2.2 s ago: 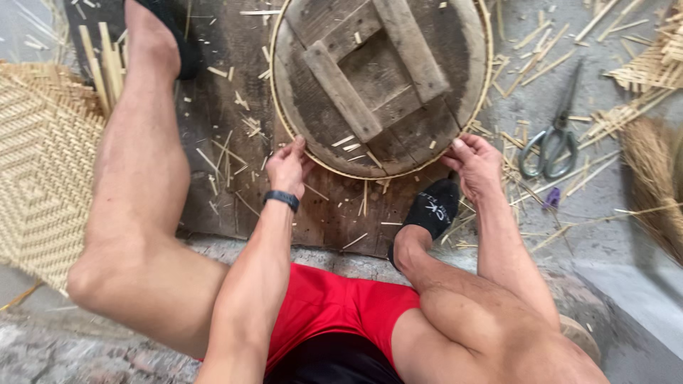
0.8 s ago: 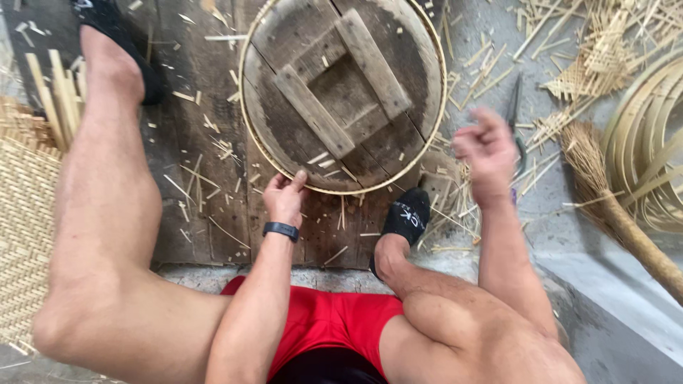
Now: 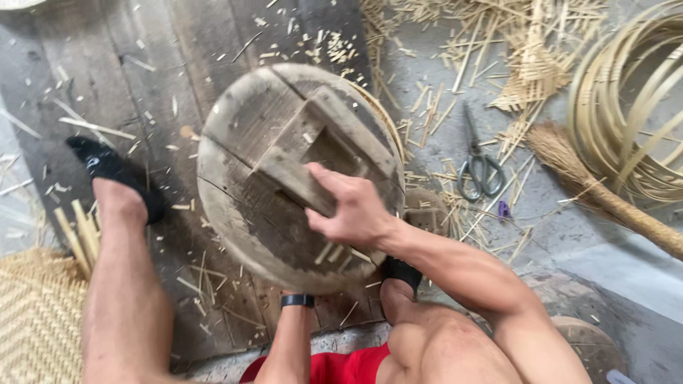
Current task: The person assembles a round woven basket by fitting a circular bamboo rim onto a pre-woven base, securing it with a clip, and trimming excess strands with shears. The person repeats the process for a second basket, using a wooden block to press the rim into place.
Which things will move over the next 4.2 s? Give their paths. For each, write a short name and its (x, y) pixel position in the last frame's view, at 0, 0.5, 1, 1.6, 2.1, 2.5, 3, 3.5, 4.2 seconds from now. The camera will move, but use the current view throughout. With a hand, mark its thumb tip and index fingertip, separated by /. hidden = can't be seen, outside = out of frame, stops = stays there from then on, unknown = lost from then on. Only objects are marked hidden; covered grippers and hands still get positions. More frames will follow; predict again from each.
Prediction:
round wooden press block: (302, 176) (506, 71) (488, 75) stops
round woven bamboo basket: (379, 112) (296, 175) (291, 164) (295, 175) (285, 161) stops
bamboo rim hoop: hidden hidden hidden hidden hidden hidden (282, 8) (292, 54) (236, 78)
left hand: (289, 248)/(287, 243) (211, 187)/(201, 176) (254, 122)/(220, 89) (307, 101)/(310, 91) (277, 98)/(265, 76) (229, 119)/(215, 103) (82, 87)/(102, 67) (103, 142)/(121, 139) (104, 184)/(116, 171)
right hand: (310, 212)/(306, 161) (477, 103)/(495, 69) (424, 106)/(436, 82) (352, 50)/(352, 67) unknown

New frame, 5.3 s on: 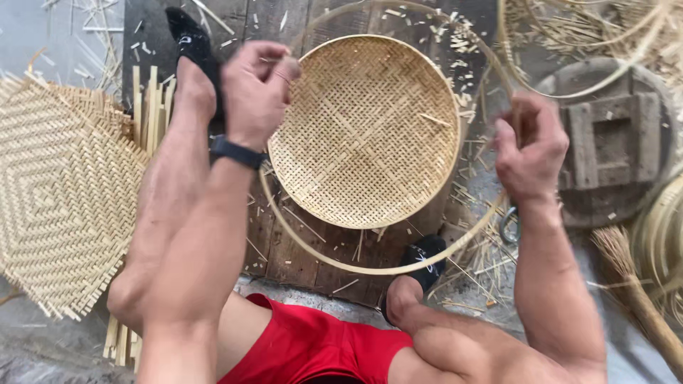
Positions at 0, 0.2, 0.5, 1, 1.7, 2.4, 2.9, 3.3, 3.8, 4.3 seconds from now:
round woven bamboo basket: (364, 131) (364, 131) (364, 131) (362, 127) (355, 150) (389, 162) (386, 163) (381, 147) (373, 143) (373, 137)
bamboo rim hoop: (390, 137) (376, 154) (368, 145) (367, 142) (336, 163) (380, 173) (381, 173) (377, 155) (371, 146) (370, 138)
small purple clip: hidden hidden hidden hidden hidden (504, 137) (429, 86) (377, 51) stops
left hand: (296, 66)/(294, 52) (295, 88)/(297, 71) (296, 83)/(291, 66) (294, 81)/(291, 69) (287, 93)/(292, 82) (353, 80)/(359, 72) (365, 73)/(369, 71) (340, 140)/(342, 103) (317, 231)/(313, 210) (326, 218)/(314, 209)
right hand: (498, 117)/(511, 92) (473, 125)/(474, 115) (453, 119)/(455, 111) (451, 121)/(454, 111) (523, 261)/(530, 258) (498, 157)/(506, 134) (393, 74)/(390, 72) (595, 119)/(611, 101) (390, 241)/(396, 236) (396, 232)/(399, 226)

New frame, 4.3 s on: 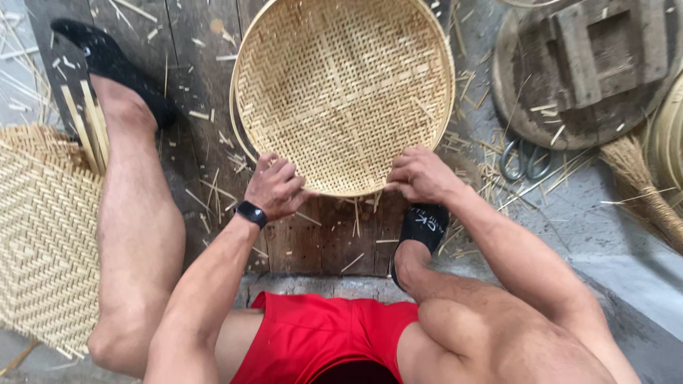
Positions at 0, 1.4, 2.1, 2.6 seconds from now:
round woven bamboo basket: (343, 91) (343, 80) (342, 85) (327, 59)
bamboo rim hoop: (340, 93) (343, 82) (342, 87) (327, 59)
left hand: (313, 192)/(298, 186) (319, 183)/(307, 182) (321, 184)/(308, 181) (298, 152)/(275, 141)
right hand: (390, 190)/(392, 183) (380, 181)/(379, 173) (379, 178)/(381, 161) (403, 138)/(408, 130)

